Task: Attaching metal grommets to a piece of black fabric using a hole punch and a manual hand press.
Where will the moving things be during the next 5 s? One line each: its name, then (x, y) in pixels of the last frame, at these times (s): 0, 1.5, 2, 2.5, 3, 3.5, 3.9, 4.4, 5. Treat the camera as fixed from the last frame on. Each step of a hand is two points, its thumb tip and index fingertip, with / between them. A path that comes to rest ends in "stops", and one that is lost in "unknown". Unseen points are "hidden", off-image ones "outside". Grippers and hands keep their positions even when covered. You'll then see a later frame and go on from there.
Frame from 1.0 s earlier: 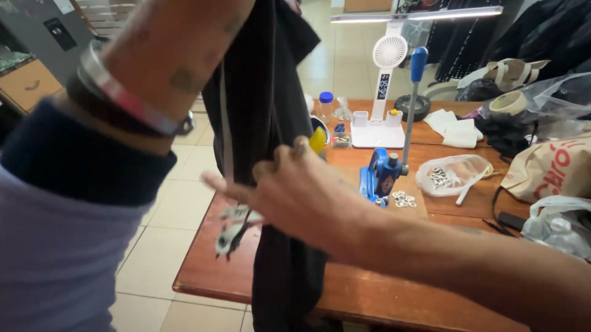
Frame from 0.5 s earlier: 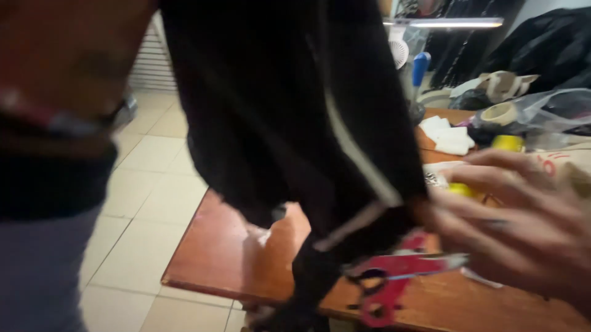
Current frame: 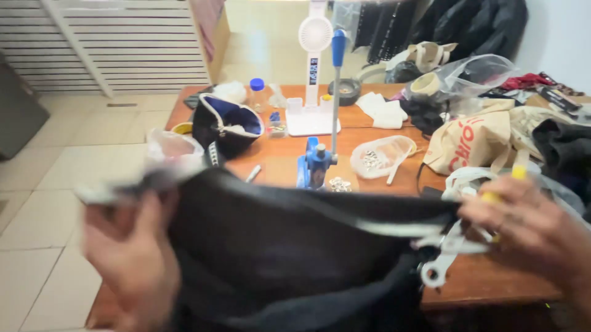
black fabric with pale stripe: (295, 254) (274, 230) (295, 252) (290, 246) (291, 244) (288, 261) (284, 248) (286, 252) (308, 260)
yellow-handled rotary hole punch pliers: (460, 236) (372, 263) (399, 236) (363, 276) (380, 234) (399, 261) (377, 258) (394, 242) (373, 262)
left hand: (169, 214)/(137, 199) (333, 214)/(336, 195) (291, 234)/(296, 222) (291, 234)/(298, 217) (298, 231)/(299, 221) (310, 218)/(302, 219) (331, 266)/(319, 258) (335, 263)/(339, 256) (318, 212)/(306, 225)
right hand: (472, 221)/(466, 207) (362, 290)/(351, 265) (390, 243)/(376, 229) (354, 302)/(346, 267) (371, 243)/(356, 234) (384, 284)/(367, 256) (362, 273)/(358, 250) (379, 254)/(375, 228) (358, 276)/(349, 253)

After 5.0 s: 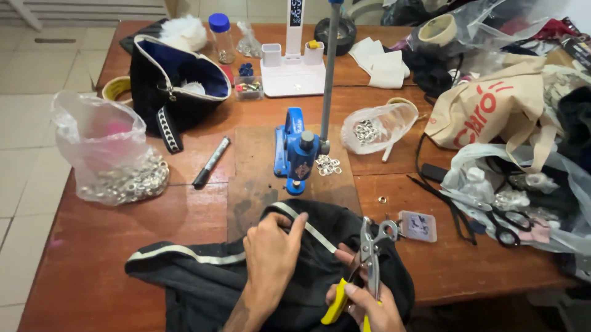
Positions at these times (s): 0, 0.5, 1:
black fabric with pale stripe: (291, 277) (305, 263) (300, 270)
yellow-handled rotary hole punch pliers: (367, 272) (372, 264) (372, 258)
right hand: (349, 291)/(338, 258) (360, 280)/(345, 250) (362, 280)/(346, 250)

